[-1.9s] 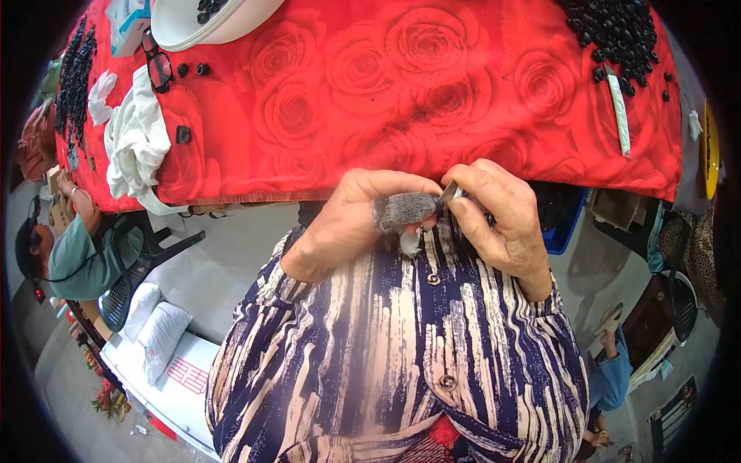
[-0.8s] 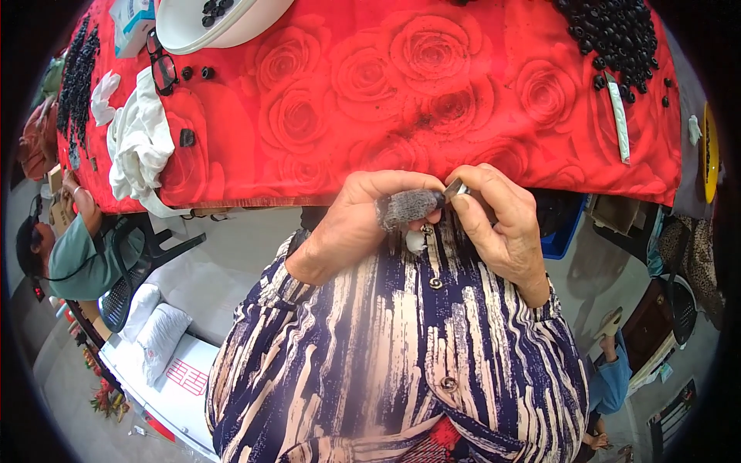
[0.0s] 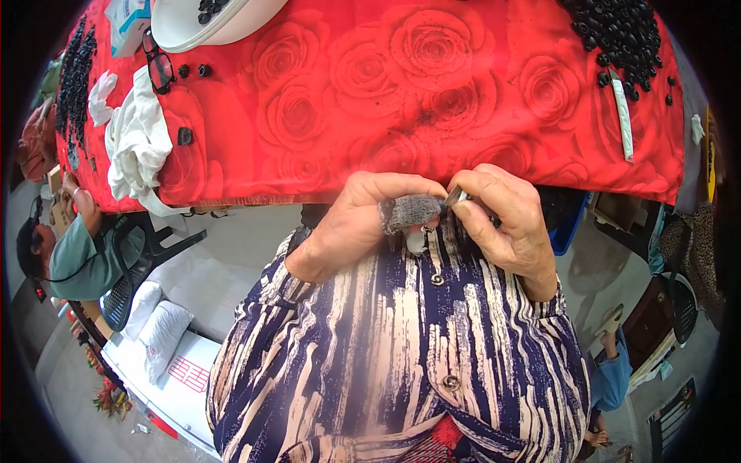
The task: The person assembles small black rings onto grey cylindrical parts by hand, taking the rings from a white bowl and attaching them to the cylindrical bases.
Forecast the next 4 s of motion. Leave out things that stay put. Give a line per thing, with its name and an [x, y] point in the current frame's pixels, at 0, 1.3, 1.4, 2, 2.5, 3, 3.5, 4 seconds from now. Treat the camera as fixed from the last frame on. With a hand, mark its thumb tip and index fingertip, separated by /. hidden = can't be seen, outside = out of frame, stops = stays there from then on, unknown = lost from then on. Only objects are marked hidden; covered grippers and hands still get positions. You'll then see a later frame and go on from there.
small metal blade: [455, 197] [520, 206] [517, 227] [469, 261] [465, 252] [461, 196] [455, 187] [456, 190]
black plastic bead: [442, 206] [441, 211] [441, 211] [442, 201] [443, 200] [430, 193] [435, 194] [440, 197]
left hand: [422, 203]/[445, 192] [430, 220]/[448, 203] [429, 218]/[448, 203] [423, 206]/[444, 191] stops
right hand: [458, 205]/[457, 186] [488, 186]/[496, 178] [489, 193]/[493, 185] [444, 222]/[452, 205] [449, 224]/[447, 191] [460, 208]/[457, 182] [454, 197]/[458, 177] [457, 201]/[459, 178]

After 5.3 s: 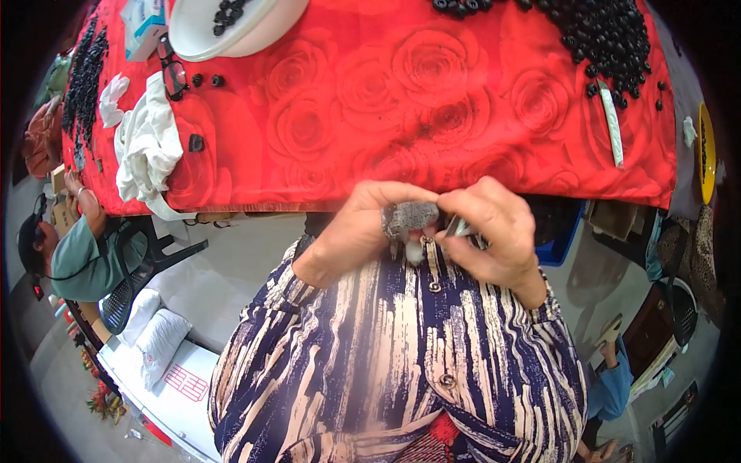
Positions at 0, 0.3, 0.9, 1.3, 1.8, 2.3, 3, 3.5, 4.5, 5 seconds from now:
small metal blade: [457, 227] [470, 243] [460, 199] [558, 149] [571, 157] [553, 174] [482, 225] [485, 228] [478, 231] [460, 212]
black plastic bead: [440, 215] [439, 202] [431, 175] hidden hidden hidden hidden hidden hidden hidden
black plastic bead: hidden hidden hidden hidden [440, 19] [415, 112] [447, 203] [448, 223] [439, 215] [443, 221]
left hand: [422, 210]/[442, 204] [421, 201]/[438, 206] [415, 181]/[432, 168] [192, 31]/[189, 8] [431, 21]/[435, 6] [392, 103]/[418, 103] [425, 195]/[441, 200] [427, 204]/[443, 216] [426, 220]/[445, 207] [426, 227]/[449, 215]
right hand: [445, 234]/[449, 198] [441, 212]/[447, 201] [449, 198]/[433, 149] [529, 130]/[520, 115] [536, 134]/[526, 120] [514, 144]/[517, 125] [436, 220]/[445, 185] [441, 231]/[442, 201] [458, 244]/[466, 214] [459, 222]/[461, 205]

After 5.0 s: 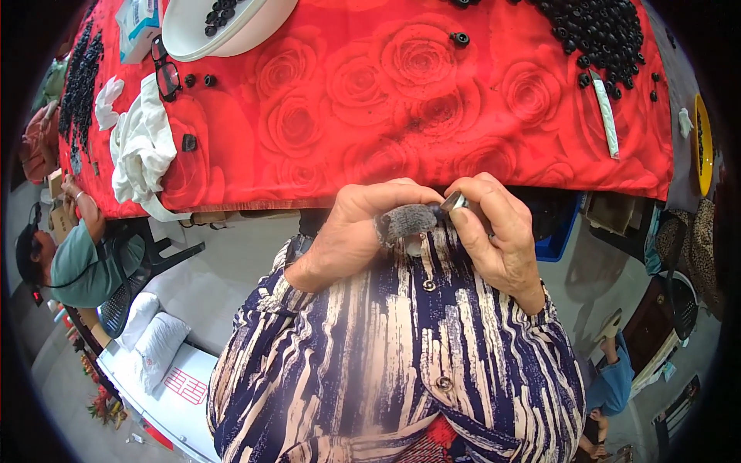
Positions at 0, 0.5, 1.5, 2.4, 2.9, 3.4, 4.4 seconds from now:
small metal blade: [454, 201] [446, 202] [433, 241] [461, 258] [506, 129] [496, 135] [458, 201]
black plastic bead: [437, 211] [434, 213] [422, 192] [426, 188] hidden hidden hidden
black plastic bead: [461, 39] [461, 39] [461, 39] [461, 39] [461, 39] [457, 47] [426, 213]
left hand: [418, 218]/[443, 205] [415, 217]/[439, 205] [414, 195]/[435, 191] [415, 204]/[427, 185] [225, 0]/outside [440, 53]/[448, 39] [414, 220]/[428, 200]
right hand: [453, 212]/[455, 194] [448, 213]/[450, 195] [441, 247]/[439, 231] [437, 220]/[446, 210] [496, 109]/[509, 108] [486, 116]/[500, 110] [453, 214]/[453, 189]

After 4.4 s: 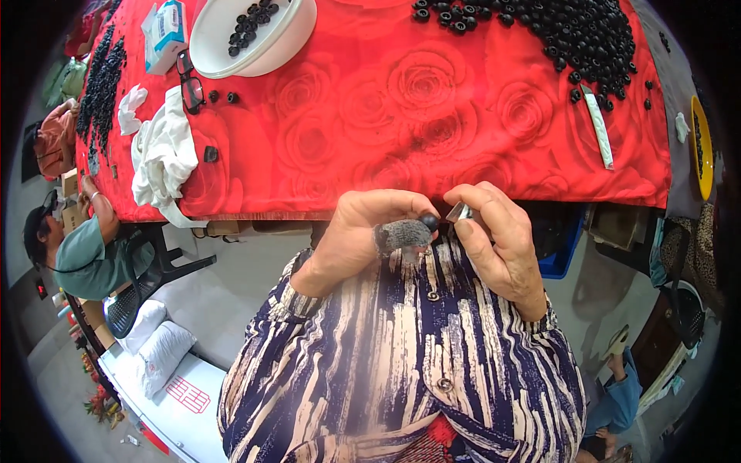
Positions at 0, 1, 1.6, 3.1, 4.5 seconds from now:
small metal blade: [460, 212] [443, 210] [440, 221] [502, 136] [501, 141]
left hand: [419, 230]/[432, 212] [412, 216]/[430, 208] [416, 219]/[433, 209] [279, 14]/outside [384, 135]/[352, 80]
right hand: [455, 224]/[455, 201] [445, 219]/[444, 203] [442, 231]/[443, 214] [496, 125]/[507, 121] [492, 131]/[502, 123]

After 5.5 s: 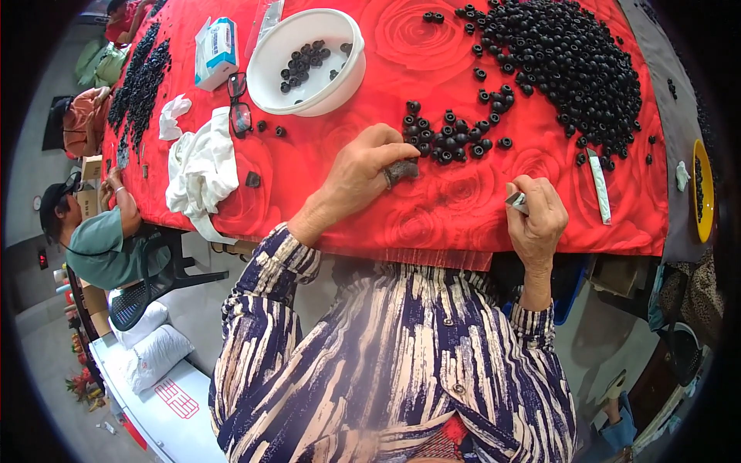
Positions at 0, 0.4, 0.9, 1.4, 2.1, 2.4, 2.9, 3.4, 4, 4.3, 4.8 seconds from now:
small metal blade: [516, 201] [512, 219] [467, 243] [453, 246] [449, 248] [448, 253] [466, 277] [462, 277] [493, 268] stops
black plastic bead: [413, 161] [423, 226] [435, 254] [436, 257] [436, 255] [438, 260] [429, 253] [439, 261] [359, 158] hidden hidden
black plastic bead: hidden [424, 151] [424, 151] [424, 151] [424, 151] [424, 151] [424, 151] [424, 151] [424, 151] [424, 151] [412, 141]
left hand: [405, 171]/[417, 151] [417, 233]/[425, 216] [426, 264]/[441, 245] [429, 267]/[443, 247] [428, 264]/[444, 248] [426, 267]/[443, 252] [417, 250]/[441, 245] [429, 263]/[443, 263] [342, 168]/[360, 149] [300, 79]/[296, 61] [414, 148]/[411, 131]
right hand: [508, 188]/[517, 184] [489, 222]/[498, 197] [468, 249]/[462, 235] [454, 257]/[457, 242] [452, 256]/[453, 241] [453, 259]/[454, 246] [452, 291]/[450, 270] [439, 270]/[442, 253] [463, 251]/[470, 248] [467, 249]/[474, 244] [470, 249]/[477, 244]

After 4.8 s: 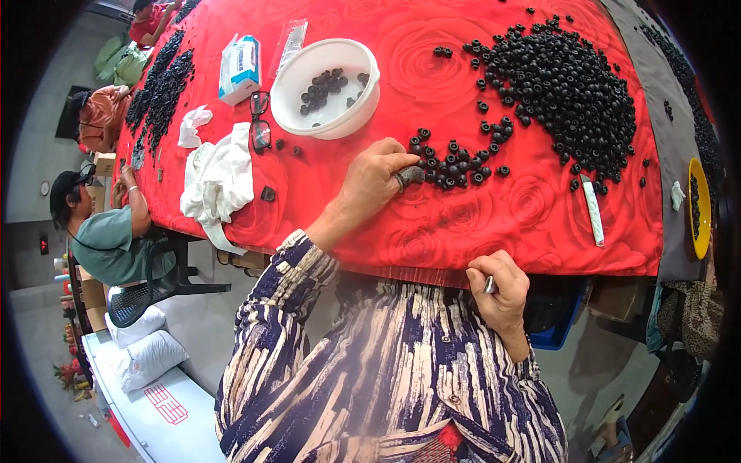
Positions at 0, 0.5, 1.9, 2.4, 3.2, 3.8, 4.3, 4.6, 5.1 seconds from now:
small metal blade: [490, 285] [488, 283] [471, 270] [468, 267] [463, 271] [477, 284] [475, 297] [503, 249] [496, 247]
black plastic bead: [418, 168] [425, 172] [451, 268] [454, 269] [452, 274] [447, 264] [438, 256] hidden hidden
left hand: [420, 176]/[418, 160] [421, 185]/[424, 168] [446, 281]/[457, 264] [446, 280]/[458, 265] [442, 282]/[456, 271] [435, 266]/[449, 260] [421, 255]/[433, 249] [303, 122]/[311, 99] [418, 160]/[417, 147]
right hand: [468, 271]/[474, 265] [467, 271]/[472, 264] [473, 274]/[471, 261] [466, 273]/[470, 260] [465, 276]/[466, 261] [452, 286]/[459, 257] [452, 269]/[461, 263] [489, 235]/[495, 230] [485, 234]/[492, 226]

